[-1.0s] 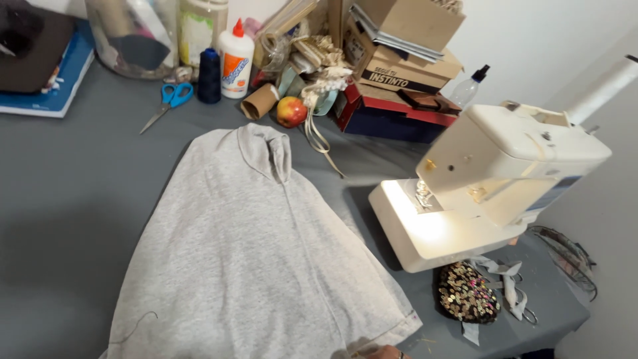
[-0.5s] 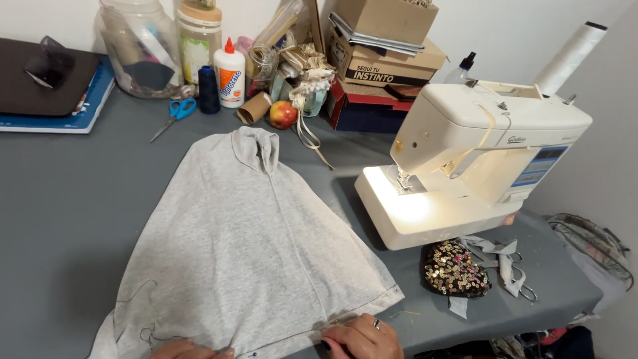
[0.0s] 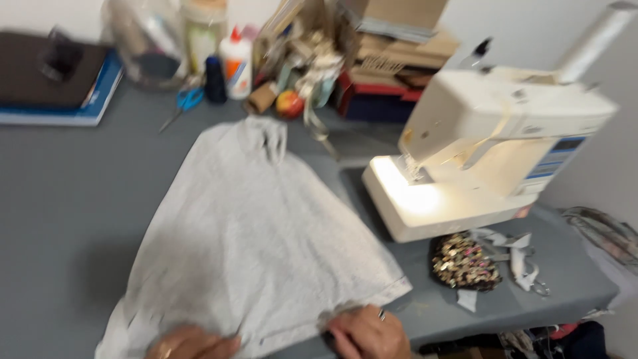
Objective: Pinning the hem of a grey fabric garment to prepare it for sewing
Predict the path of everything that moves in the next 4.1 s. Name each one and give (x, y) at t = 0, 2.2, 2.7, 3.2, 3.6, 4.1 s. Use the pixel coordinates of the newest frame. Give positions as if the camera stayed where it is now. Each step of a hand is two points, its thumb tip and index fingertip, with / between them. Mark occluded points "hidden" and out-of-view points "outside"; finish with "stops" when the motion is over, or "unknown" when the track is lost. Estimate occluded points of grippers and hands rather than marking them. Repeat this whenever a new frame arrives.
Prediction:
grey T-shirt: (254, 244) (360, 173) (293, 179) (225, 185) (206, 240) (205, 254)
left hand: outside/(240, 343) (145, 237)/(151, 224) unknown

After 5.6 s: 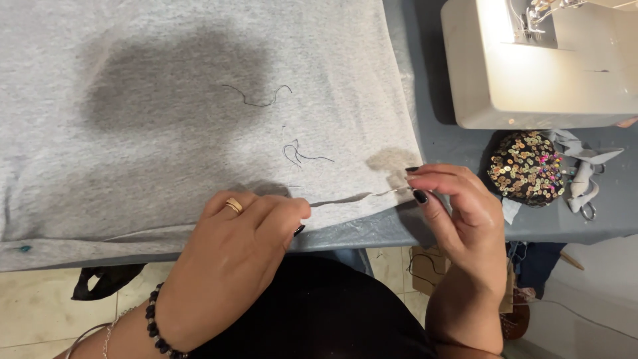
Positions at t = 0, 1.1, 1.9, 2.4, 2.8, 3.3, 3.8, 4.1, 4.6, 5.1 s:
grey T-shirt: (184, 95) (179, 97) (159, 103) (159, 102) (158, 105) (168, 99) (172, 98) (168, 99) (160, 100) (159, 97)
left hand: (272, 228)/(301, 219) (275, 225)/(272, 253) (243, 254)/(266, 239) (276, 248)/(268, 224) (271, 241)/(259, 251) (276, 229)/(256, 242) (278, 217)/(246, 237) (278, 222)/(245, 238) (267, 238)/(252, 245) (261, 233)/(242, 246)
right hand: (420, 197)/(410, 184) (368, 204)/(367, 195) (325, 235)/(321, 211) (325, 231)/(316, 210) (329, 226)/(321, 213) (373, 210)/(368, 195) (369, 198)/(369, 186) (424, 195)/(414, 188) (334, 227)/(319, 213) (318, 218)/(314, 208)

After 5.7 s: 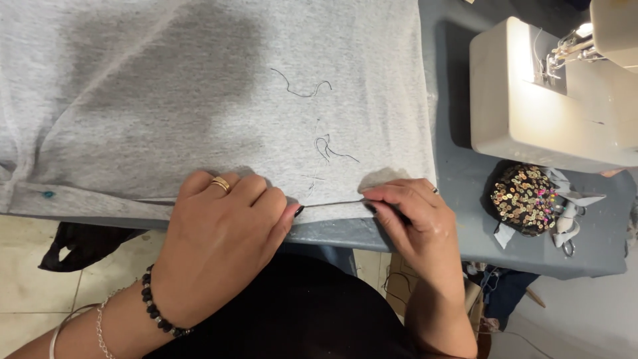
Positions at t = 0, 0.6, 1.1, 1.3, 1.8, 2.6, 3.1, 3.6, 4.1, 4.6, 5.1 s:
grey T-shirt: (219, 70) (226, 71) (223, 67) (220, 69) (217, 67) (221, 70) (221, 70) (221, 70) (228, 66) (233, 71) (233, 71)
left hand: (293, 201)/(261, 226) (296, 203)/(267, 223) (294, 206)/(267, 223) (290, 207)/(266, 217) (288, 205)/(264, 218) (293, 266)/(305, 216) (304, 262)/(306, 215) (286, 243)/(307, 216) (287, 223)/(303, 211) (299, 213)/(303, 203) (308, 228)/(308, 207)
right hand: (369, 206)/(366, 198) (356, 275)/(364, 234) (346, 283)/(358, 214) (323, 281)/(331, 210) (312, 288)/(315, 217) (304, 291)/(309, 217) (361, 272)/(380, 209) (343, 240)/(341, 221) (310, 209)/(318, 207) (352, 256)/(370, 200) (337, 288)/(344, 205)

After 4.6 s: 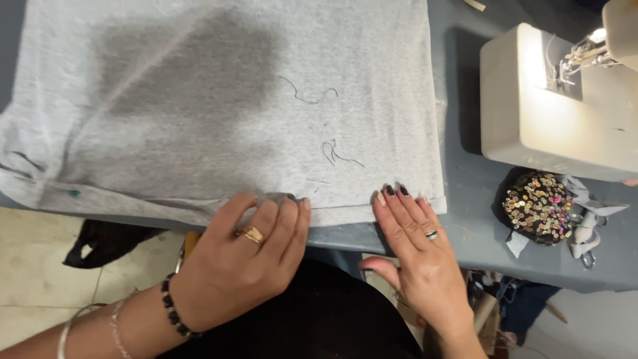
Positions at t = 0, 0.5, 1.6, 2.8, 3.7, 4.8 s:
grey T-shirt: (231, 78) (231, 78) (231, 78) (231, 78) (248, 75) (253, 68)
blue-headed sewing pin: hidden hidden (593, 207) (328, 215) (337, 213) (355, 211)
left hand: (302, 215)/(307, 205) (311, 230)/(312, 209) (299, 211)/(306, 208) (299, 223)/(305, 206) (327, 219)/(330, 207) (315, 213)/(317, 207)
right hand: (357, 260)/(375, 205) (340, 291)/(348, 208) (574, 220)/(570, 209) (358, 207)/(352, 208) (348, 215)/(345, 206) (351, 218)/(374, 187)

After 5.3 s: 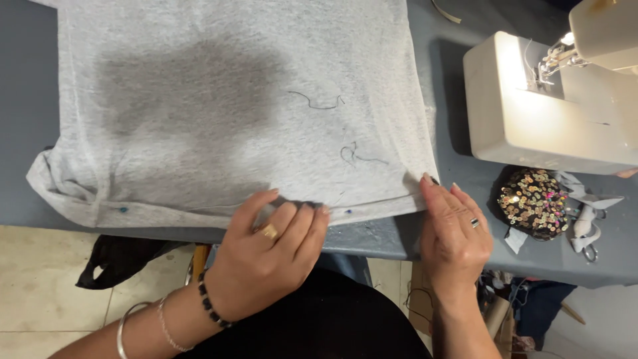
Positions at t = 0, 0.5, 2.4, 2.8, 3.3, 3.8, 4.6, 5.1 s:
grey T-shirt: (239, 88) (284, 92) outside (261, 81) (256, 97) (250, 100) (268, 74) (283, 64)
left hand: (328, 216)/(325, 215) (237, 241)/(239, 218) outside outside/(49, 199) (270, 231)/(269, 216) (225, 243)/(256, 238) (202, 229)/(190, 206) (148, 219)/(136, 201)
right hand: (449, 198)/(428, 182) (453, 202)/(448, 167) outside (419, 219)/(396, 205) (389, 216)/(372, 200) (372, 248)/(370, 208) (413, 173)/(405, 168) (428, 152)/(424, 146)

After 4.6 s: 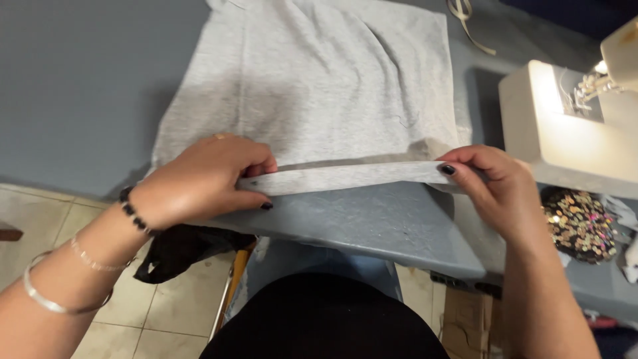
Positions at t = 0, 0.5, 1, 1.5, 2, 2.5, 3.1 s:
grey T-shirt: (319, 90) (324, 99) (325, 112) (318, 97) (317, 101) (312, 102) (315, 92)
left hand: (267, 204)/(260, 184) (225, 194)/(218, 178) (186, 196)/(157, 209) (307, 204)/(300, 196) (294, 213)/(313, 210) (297, 191)/(294, 188) (253, 201)/(248, 179)
right hand: (449, 167)/(442, 165) (463, 150)/(459, 145) (439, 198)/(435, 196) (440, 223)/(432, 204) (398, 230)/(395, 203) (412, 207)/(406, 187) (481, 170)/(471, 158)

